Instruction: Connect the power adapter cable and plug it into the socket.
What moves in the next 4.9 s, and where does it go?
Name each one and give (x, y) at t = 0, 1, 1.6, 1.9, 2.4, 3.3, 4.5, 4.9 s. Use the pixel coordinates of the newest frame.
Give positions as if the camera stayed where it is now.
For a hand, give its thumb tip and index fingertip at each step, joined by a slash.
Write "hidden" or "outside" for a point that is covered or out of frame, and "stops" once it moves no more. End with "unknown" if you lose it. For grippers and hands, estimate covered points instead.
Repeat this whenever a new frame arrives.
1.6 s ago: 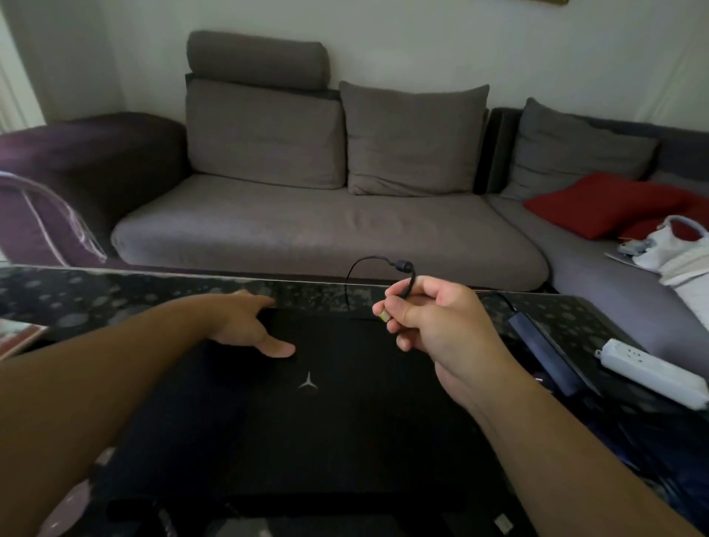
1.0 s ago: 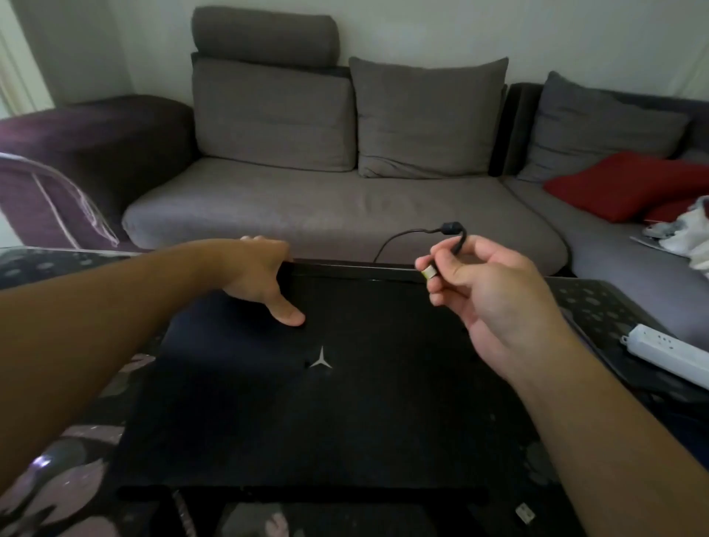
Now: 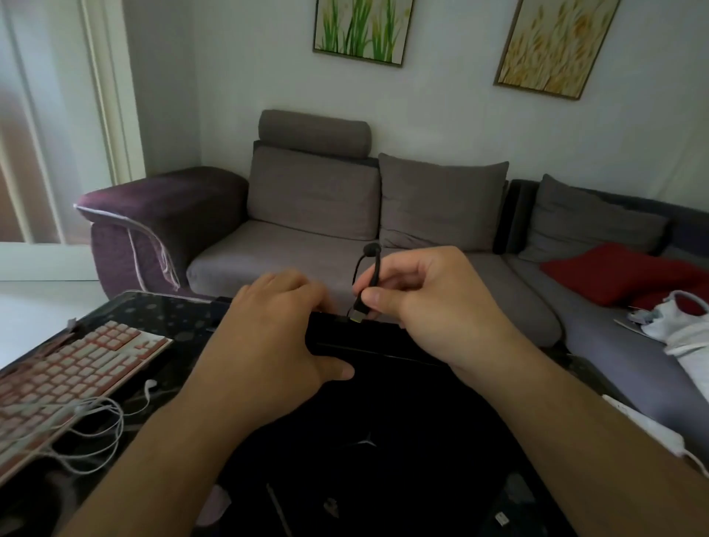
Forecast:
black laptop: (366, 426) (365, 423) (363, 397) (349, 401) (340, 416) (343, 412) (341, 405) (327, 393)
black adapter cable with laptop connector: (366, 293) (359, 290) (334, 328) stops
left hand: (354, 378)/(338, 320) (353, 368)/(339, 316) (354, 318)/(351, 283) (350, 326)/(351, 310) (338, 347)/(337, 333) (307, 356)/(277, 336) (305, 368)/(287, 347) (460, 412)/(471, 410)
right hand: (370, 294)/(360, 291) (348, 274)/(334, 280) (501, 302)/(472, 318) (453, 332)/(446, 347) (459, 375)/(472, 383) (436, 392)/(456, 402) (434, 393)/(450, 405) (505, 437)/(501, 427)

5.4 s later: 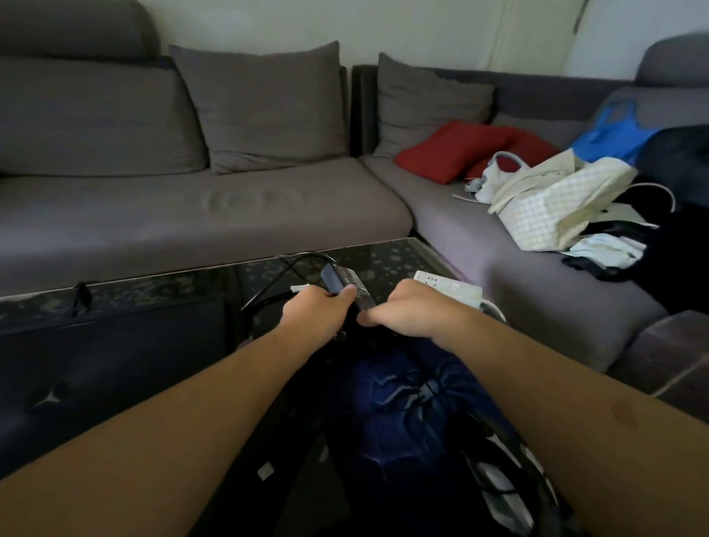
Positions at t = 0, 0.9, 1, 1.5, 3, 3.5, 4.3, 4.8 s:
black power adapter brick: (347, 288) (305, 245) (300, 246) (325, 265) (332, 272) (320, 274) (292, 287) (269, 291)
black power cord with plug: hidden (371, 277) (371, 273) (393, 197) (336, 231) (297, 221) (238, 283) (314, 267)
left hand: (350, 287)/(345, 316) (296, 247)/(310, 250) (293, 248)/(308, 250) (317, 274)/(330, 275) (324, 285)/(315, 261) (317, 284)/(313, 275) (225, 267)/(240, 272) (321, 270)/(332, 273)
right hand: (356, 319)/(380, 321) (329, 305)/(344, 300) (336, 303)/(346, 294) (398, 208)/(396, 198) (349, 251)/(334, 261) (321, 333)/(327, 280) (288, 312)/(281, 269) (311, 271)/(307, 279)

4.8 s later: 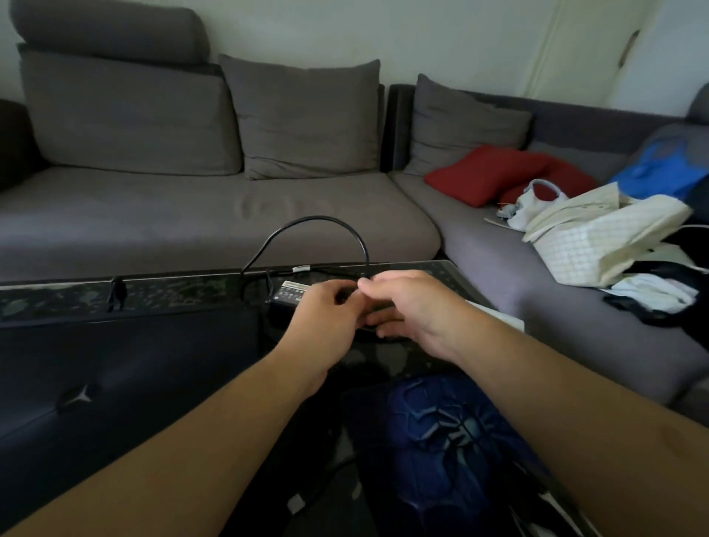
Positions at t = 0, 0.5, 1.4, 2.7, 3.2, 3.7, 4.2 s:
black power cord with plug: (360, 286) (458, 296) (498, 284) (479, 303) (477, 304) stops
white power strip: (501, 318) (501, 318) (494, 324) (489, 331) stops
left hand: (369, 289)/(379, 293) (441, 308)/(448, 300) (481, 330)/(468, 296) (471, 331)/(459, 297) (471, 333)/(456, 298) stops
right hand: (357, 289)/(351, 297) (456, 284)/(457, 288) (487, 278)/(491, 271) (486, 296)/(477, 294) (485, 303)/(473, 295) (494, 306)/(484, 303) (487, 308)/(477, 305)

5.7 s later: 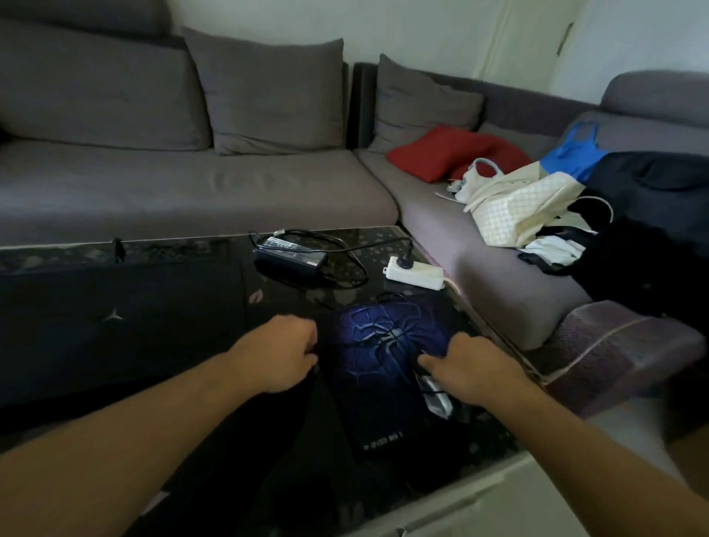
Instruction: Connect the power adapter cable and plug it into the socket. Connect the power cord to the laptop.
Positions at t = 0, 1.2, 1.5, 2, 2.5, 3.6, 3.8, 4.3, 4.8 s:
black laptop: (113, 327) (113, 327) (113, 327) (113, 327) (113, 327) (147, 336) stops
black and silver wired mouse: (435, 393) (428, 380) (446, 334) (456, 350) (456, 350) hidden hidden hidden hidden
black USB mouse cable: (316, 349) (306, 284) (305, 272) (284, 290) (243, 307) (252, 290) stops
left hand: (316, 352)/(317, 347) (315, 290)/(324, 289) (312, 281)/(321, 277) (298, 295)/(289, 311) (238, 312)/(243, 316) (250, 282)/(237, 261) (245, 281)/(236, 261) (243, 286)/(239, 265) (245, 285)/(244, 265)
right hand: (420, 353)/(454, 361) (415, 398)/(425, 352) (437, 355)/(446, 327) (315, 341)/(274, 290) (248, 319)/(240, 307) (258, 294)/(261, 287) (256, 293)/(260, 287) (250, 300)/(255, 293) (252, 298)/(252, 288)

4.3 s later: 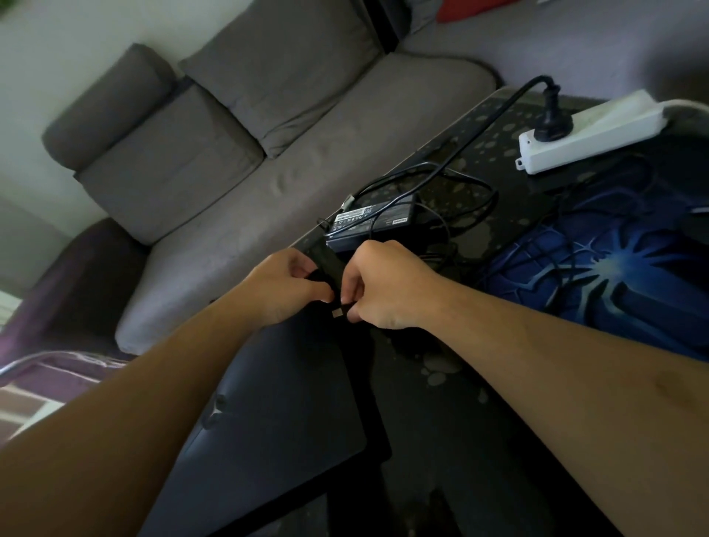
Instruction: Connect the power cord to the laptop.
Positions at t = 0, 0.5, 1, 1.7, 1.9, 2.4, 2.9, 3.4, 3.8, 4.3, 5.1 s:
black laptop: (255, 415) (255, 410) (254, 414) (249, 414) (249, 414) (250, 415) (253, 416) (260, 416) (263, 414) (262, 419) (230, 427)
left hand: (331, 297)/(316, 273) (333, 296)/(320, 272) (336, 298)/(320, 275) (312, 293)/(317, 276) (309, 293)/(316, 274) (338, 285)/(322, 272) (333, 290)/(321, 274) (329, 285)/(320, 271) (330, 285)/(321, 270) (330, 285)/(320, 271) (267, 382)/(264, 332)
right hand: (345, 315)/(343, 306) (345, 311)/(337, 300) (348, 318)/(344, 307) (349, 313)/(341, 304) (349, 311)/(342, 304) (347, 308)/(338, 302) (349, 305)/(339, 302) (353, 291)/(342, 296) (353, 296)/(345, 294) (345, 305)/(332, 304) (329, 374)/(316, 349)

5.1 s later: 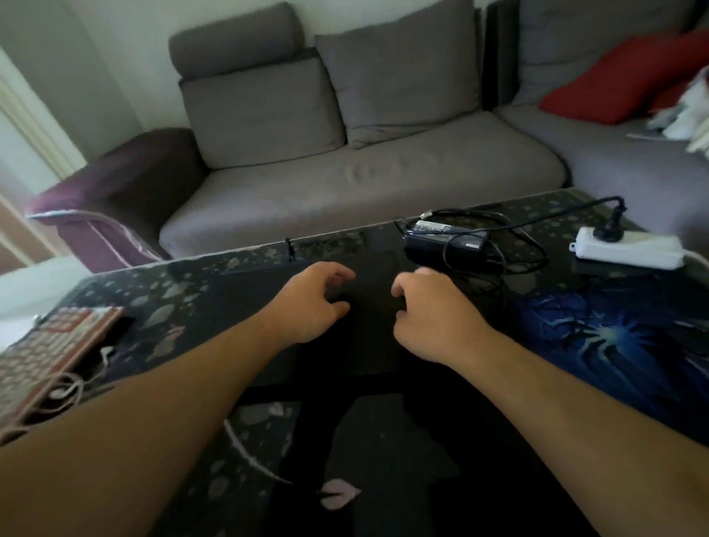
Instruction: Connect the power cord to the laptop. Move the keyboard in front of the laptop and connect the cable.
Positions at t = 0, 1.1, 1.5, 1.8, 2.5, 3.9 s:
black laptop: (305, 327) (288, 316) (279, 314) stops
white and pink wired keyboard: (50, 360) (50, 360) (50, 360) (63, 394) (66, 399) (310, 298)
white wired earphones: (61, 393) (61, 393) (61, 393) (25, 416) (78, 342) (57, 369)
left hand: (344, 308)/(352, 274) (208, 370)/(187, 343) (20, 419)/(11, 379) outside outside (244, 427)/(150, 240)
right hand: (400, 318)/(394, 300) (357, 369)/(372, 306) (51, 459)/(51, 392) (10, 452)/(25, 365) (79, 380)/(104, 352) (313, 456)/(310, 491)

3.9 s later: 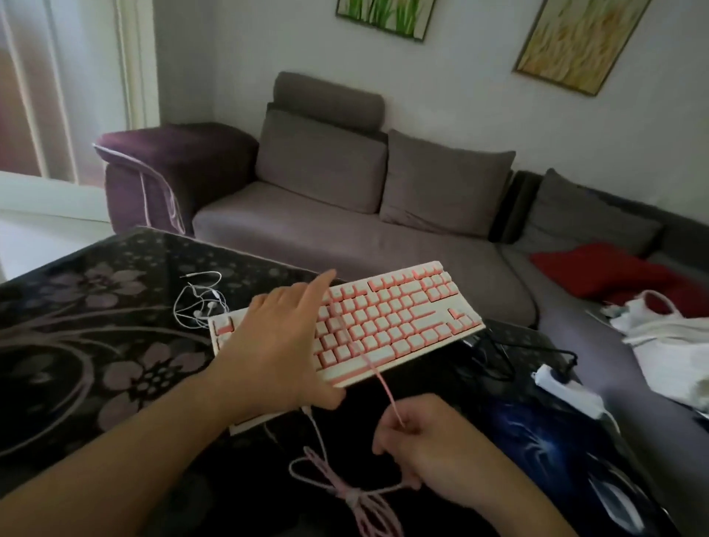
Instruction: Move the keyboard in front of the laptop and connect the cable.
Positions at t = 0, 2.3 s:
white and pink wired keyboard: (352, 334) (299, 506)
left hand: (352, 400)/(338, 266) (294, 447)/(295, 408)
right hand: (377, 438)/(376, 457) outside/(348, 429)

